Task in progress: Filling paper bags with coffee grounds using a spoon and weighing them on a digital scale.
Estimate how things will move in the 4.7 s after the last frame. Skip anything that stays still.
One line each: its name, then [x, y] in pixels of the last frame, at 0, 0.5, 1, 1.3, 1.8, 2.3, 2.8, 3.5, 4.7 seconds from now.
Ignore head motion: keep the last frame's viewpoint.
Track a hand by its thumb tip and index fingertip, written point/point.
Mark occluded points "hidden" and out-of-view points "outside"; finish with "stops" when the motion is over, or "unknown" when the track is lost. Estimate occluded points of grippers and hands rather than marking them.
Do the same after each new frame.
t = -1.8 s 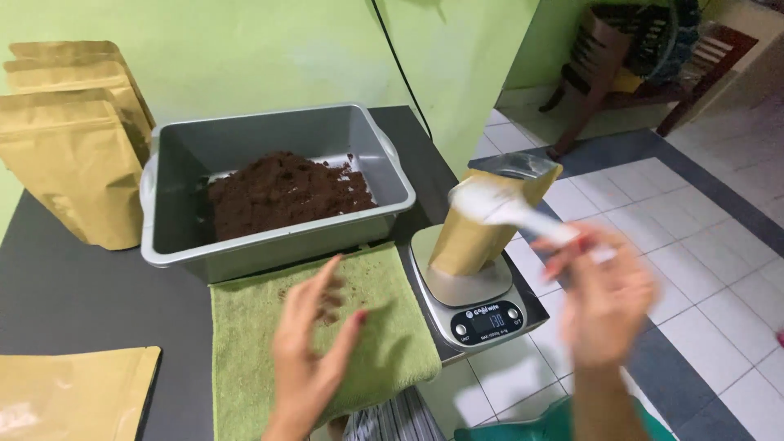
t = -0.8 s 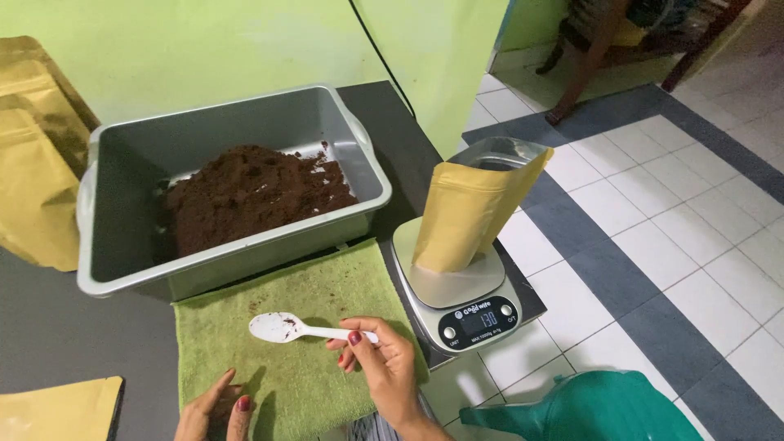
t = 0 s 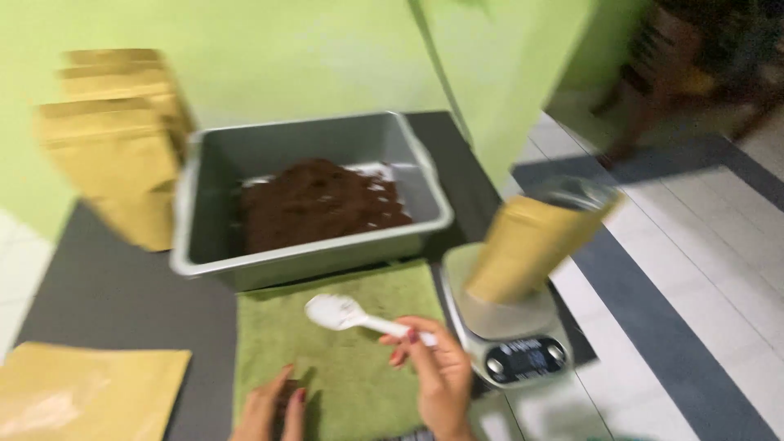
white plastic spoon: [365, 321] [288, 171] [289, 179] stops
kraft paper pouch with foil lining: [529, 245] [529, 245] [529, 245] [523, 268] [531, 264] [381, 326] [338, 337] [354, 338] [371, 320]
left hand: [298, 398]/[289, 373] [337, 385]/[321, 360] [344, 381]/[330, 356] [334, 391]/[316, 364] [317, 406]/[303, 378] [290, 419]/[262, 365] [312, 416]/[275, 378] [280, 422]/[278, 405] [297, 387]/[290, 385]
right hand: [409, 338]/[397, 322] [289, 159]/[284, 159] [261, 160]/[263, 112] [550, 182]/[536, 172] [573, 242]/[574, 242] [407, 308]/[400, 316] outside/[295, 360] [383, 384]/[378, 361] [381, 368]/[372, 354]

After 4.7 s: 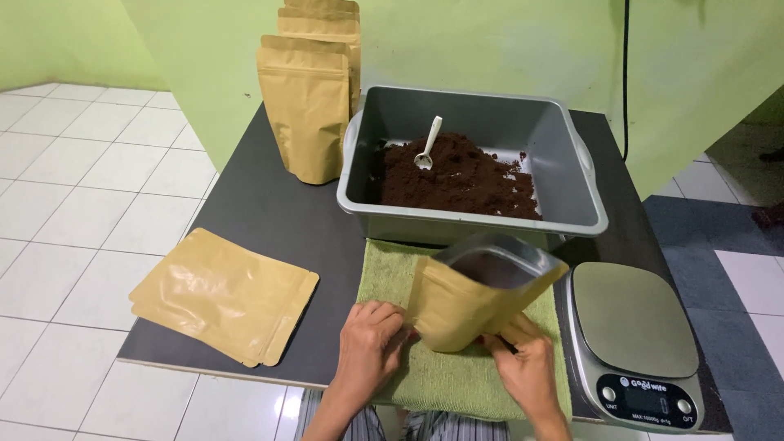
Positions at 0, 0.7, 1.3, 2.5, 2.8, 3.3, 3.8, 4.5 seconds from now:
kraft paper pouch with foil lining: [473, 298] [467, 306] [464, 308] [467, 320] [462, 325] [467, 333] [470, 344] [466, 340]
left hand: [411, 333]/[405, 328] [406, 333]/[402, 325] [407, 331]/[403, 324] [413, 340]/[409, 337] [426, 355]/[410, 338] [434, 360]/[412, 341] [439, 368]/[431, 340] [439, 372]/[434, 341]
right hand: [486, 343]/[480, 327] [489, 339]/[484, 325] [491, 339]/[489, 331] [489, 355]/[484, 343] [463, 368]/[473, 346] [462, 367]/[467, 339] [463, 375]/[476, 321] [459, 375]/[466, 332]

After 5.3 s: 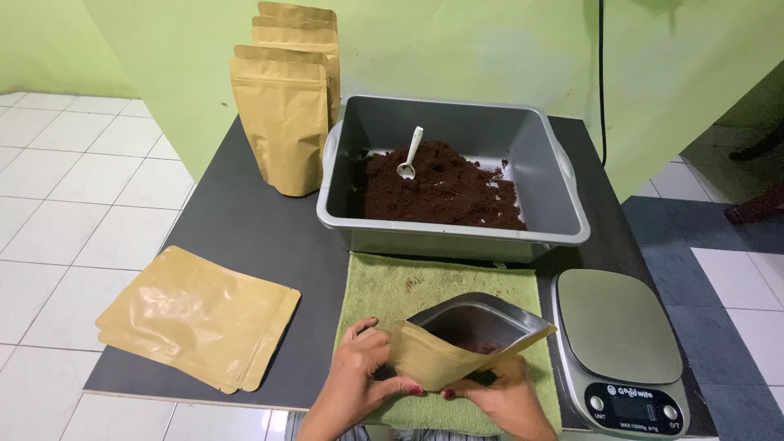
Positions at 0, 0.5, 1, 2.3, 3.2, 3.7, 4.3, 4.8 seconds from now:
kraft paper pouch with foil lining: [456, 349] [456, 356] [457, 342] [457, 345] [456, 345] outside [464, 392] [455, 368]
left hand: [423, 393]/[401, 367] [425, 396]/[413, 363] [423, 392]/[408, 359] [438, 418]/[427, 368] [444, 412]/[429, 372] [438, 433]/[449, 405] [441, 426]/[440, 383] [444, 412]/[435, 385]
right hand: [446, 396]/[451, 363] [457, 397]/[463, 334] [444, 390]/[448, 362] [447, 397]/[455, 372] [450, 391]/[458, 364] [472, 414]/[452, 389] [455, 413]/[459, 372] [456, 393]/[465, 363]

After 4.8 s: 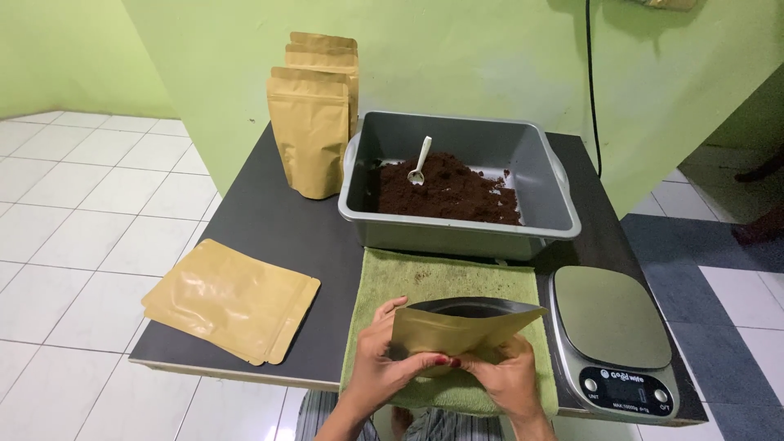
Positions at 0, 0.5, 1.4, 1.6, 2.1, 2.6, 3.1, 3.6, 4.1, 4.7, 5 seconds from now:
left hand: [447, 362]/[440, 339] [445, 351]/[436, 337] [436, 320]/[435, 316] [428, 316]/[426, 316] [415, 308]/[424, 307] [434, 308]/[434, 304] [406, 308]/[407, 307] [408, 333]/[407, 327] [411, 338]/[410, 336] [408, 342]/[409, 336] [408, 344]/[409, 335]
right hand: [458, 360]/[467, 336] [456, 352]/[462, 332] [491, 321]/[494, 305] [504, 317]/[505, 305] [510, 309]/[506, 301] [483, 309]/[485, 291] [498, 312]/[499, 306] [490, 333]/[494, 326] [481, 340]/[485, 324] [480, 345]/[482, 336] [480, 348]/[484, 343]

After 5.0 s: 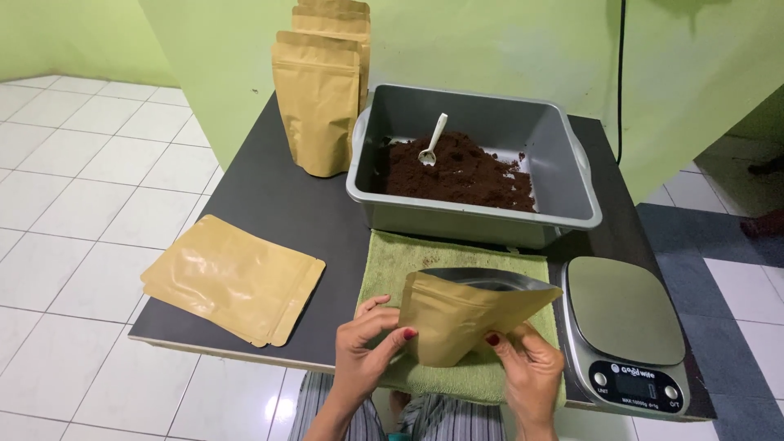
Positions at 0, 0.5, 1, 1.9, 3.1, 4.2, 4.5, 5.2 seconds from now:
left hand: [416, 335]/[417, 326] [411, 337]/[412, 327] [406, 342]/[405, 337] [400, 344]/[397, 341] [438, 374]/[412, 275] [445, 365]/[429, 296] [448, 365]/[441, 323] [453, 357]/[446, 319]
right hand: [489, 340]/[493, 335] [482, 345]/[485, 330] [478, 352]/[476, 337] [480, 353]/[472, 339] [446, 365]/[472, 329] [449, 359]/[460, 336] [458, 356]/[469, 336] [459, 351]/[471, 331]

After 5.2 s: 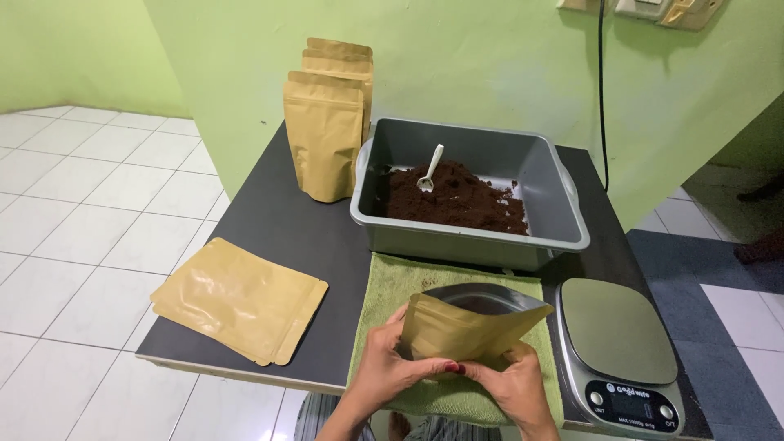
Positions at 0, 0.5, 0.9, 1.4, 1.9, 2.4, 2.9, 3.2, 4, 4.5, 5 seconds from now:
left hand: [454, 369]/[446, 333] [457, 364]/[451, 333] [460, 357]/[450, 338] [461, 350]/[454, 331] [455, 341]/[451, 328] [443, 324]/[443, 314] [430, 309]/[430, 310] [428, 313]/[429, 310] [430, 319]/[428, 320] [426, 314]/[425, 311] [428, 345]/[425, 339]
right hand: [459, 368]/[470, 348] [464, 363]/[473, 344] [467, 361]/[475, 340] [472, 350]/[479, 333] [483, 341]/[484, 330] [501, 329]/[503, 305] [521, 318]/[525, 311] [522, 326]/[524, 316] [512, 338]/[523, 311] [518, 327]/[524, 311] [491, 350]/[495, 336]

